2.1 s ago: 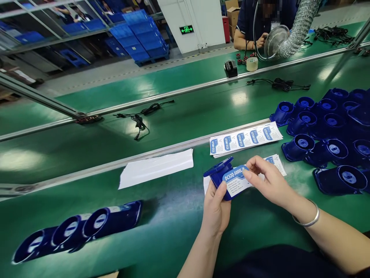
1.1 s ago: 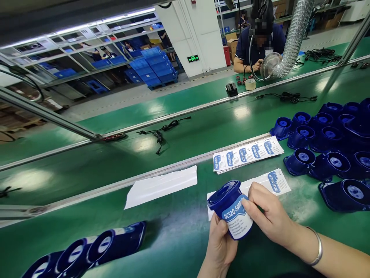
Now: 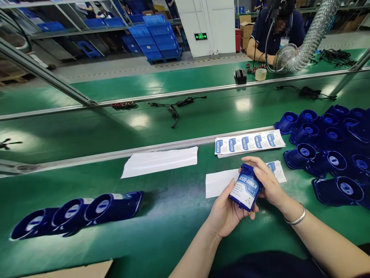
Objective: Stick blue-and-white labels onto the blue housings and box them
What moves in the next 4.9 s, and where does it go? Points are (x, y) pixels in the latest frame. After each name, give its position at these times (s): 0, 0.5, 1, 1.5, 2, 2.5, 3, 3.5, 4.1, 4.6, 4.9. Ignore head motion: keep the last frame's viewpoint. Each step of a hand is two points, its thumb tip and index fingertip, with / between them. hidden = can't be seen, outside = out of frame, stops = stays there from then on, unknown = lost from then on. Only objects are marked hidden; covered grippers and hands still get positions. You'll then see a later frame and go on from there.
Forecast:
blue plastic housing: (247, 188) (247, 187) (246, 183) (243, 192) (244, 188) (244, 190) (244, 185) (244, 189) (243, 185) (244, 185) (254, 183)
blue-and-white label: (245, 191) (246, 189) (244, 186) (238, 196) (240, 193) (239, 196) (239, 191) (237, 196) (237, 191) (240, 189) (249, 189)
left hand: (235, 178)/(254, 184) (242, 184)/(246, 174) (256, 203)/(242, 170) (236, 178)/(242, 176) (245, 187)/(244, 175) (236, 179)/(241, 176) (252, 192)/(244, 175) (235, 178)/(241, 175) (252, 191)/(245, 179) (253, 192)/(247, 176) (260, 215)/(249, 172)
right hand: (253, 169)/(243, 160) (250, 169)/(251, 153) (250, 168)/(250, 153) (250, 188)/(239, 171) (253, 180)/(242, 167) (250, 186)/(239, 171) (250, 182)/(240, 170) (247, 185)/(237, 171) (249, 180)/(237, 173) (244, 178)/(238, 170) (256, 167)/(247, 164)

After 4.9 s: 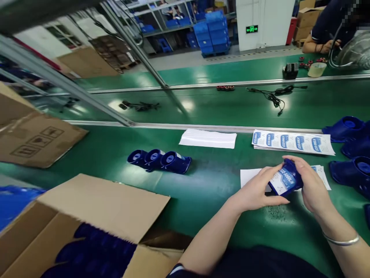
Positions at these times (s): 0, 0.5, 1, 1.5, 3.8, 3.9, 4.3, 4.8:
blue plastic housing: (286, 179) (219, 160) (195, 159) (192, 160) stops
blue-and-white label: (283, 181) (221, 155) hidden hidden hidden hidden hidden hidden
blue-and-white label: (320, 175) (314, 174) (310, 173) (306, 173) hidden hidden (342, 163) outside
left hand: (290, 207)/(286, 165) (221, 162)/(212, 154) (211, 159)/(198, 150) (280, 197)/(275, 167) unknown
right hand: (295, 162)/(284, 158) (288, 162)/(284, 157) (294, 162)/(293, 157) (306, 160)/(304, 156) unknown

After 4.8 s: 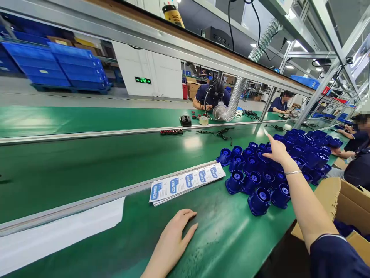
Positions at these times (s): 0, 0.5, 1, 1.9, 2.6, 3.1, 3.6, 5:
blue plastic housing: hidden (245, 156) (173, 224) (178, 225) (181, 222) stops
blue-and-white label: (267, 133) (257, 125) (199, 209) (198, 219) stops
left hand: (196, 222)/(198, 216) (200, 218)/(204, 211) (162, 224)/(169, 216) (177, 219)/(168, 207) (177, 220)/(170, 208) (177, 222)/(172, 209) (176, 220)/(172, 209) (186, 221)/(173, 208)
right hand: (265, 153)/(268, 135) (245, 163)/(257, 136) (200, 208)/(206, 199) (190, 227)/(200, 217) (188, 224)/(198, 218) stops

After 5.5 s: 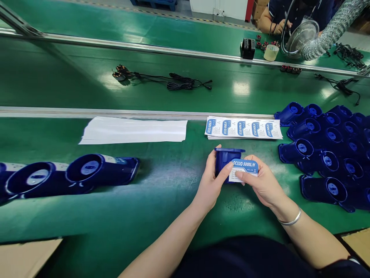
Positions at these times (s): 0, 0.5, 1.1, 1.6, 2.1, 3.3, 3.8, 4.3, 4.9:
blue plastic housing: (228, 164) (229, 162) (220, 161) (227, 163) (229, 170) (241, 175) (244, 181) (242, 177) (241, 178)
blue-and-white label: (243, 171) (249, 167) (236, 165) (239, 170) (234, 179) (238, 178) (241, 185) (239, 179) (237, 182)
left hand: (230, 162)/(221, 147) (240, 179)/(220, 144) (226, 160)/(220, 149) (230, 166)/(228, 156) (221, 175)/(223, 167) (231, 163)/(250, 172) (236, 167)/(249, 175) (243, 184)/(244, 165) (235, 164)/(240, 162)
right hand: (236, 174)/(243, 170) (245, 166)/(249, 164) (247, 162)/(250, 164) (253, 164)/(259, 179) (249, 169)/(256, 185) (258, 159)/(254, 150) (257, 169)/(242, 156) (249, 162)/(254, 143) (251, 174)/(250, 148)

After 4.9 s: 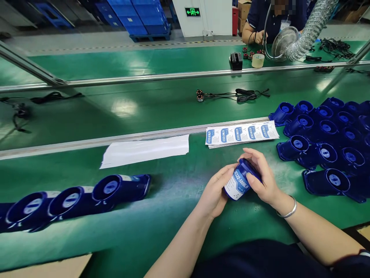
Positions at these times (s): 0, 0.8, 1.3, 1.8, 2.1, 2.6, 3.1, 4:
blue plastic housing: (240, 180) (240, 178) (238, 181) (239, 177) (239, 178) (238, 183) (241, 178) (242, 171)
blue-and-white label: (237, 184) (237, 181) (235, 185) (236, 181) (236, 182) (236, 189) (239, 182) (241, 168)
left hand: (233, 168)/(239, 165) (245, 180)/(242, 164) (233, 168)/(239, 164) (249, 187)/(242, 169) (250, 188)/(241, 168) (237, 170)/(239, 171) (251, 186)/(244, 170) (241, 188)/(231, 163)
right hand: (247, 175)/(245, 151) (248, 170)/(247, 147) (245, 178)/(242, 152) (245, 172)/(242, 149) (245, 172)/(244, 148) (244, 177)/(239, 153) (245, 170)/(246, 147) (256, 150)/(247, 147)

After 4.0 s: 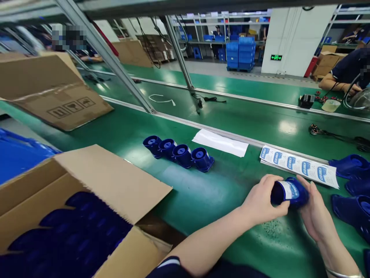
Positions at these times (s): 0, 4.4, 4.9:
blue plastic housing: (153, 145) outside outside
blue plastic housing: (168, 150) outside outside
left hand: (287, 206)/(284, 179) outside (20, 243)/outside

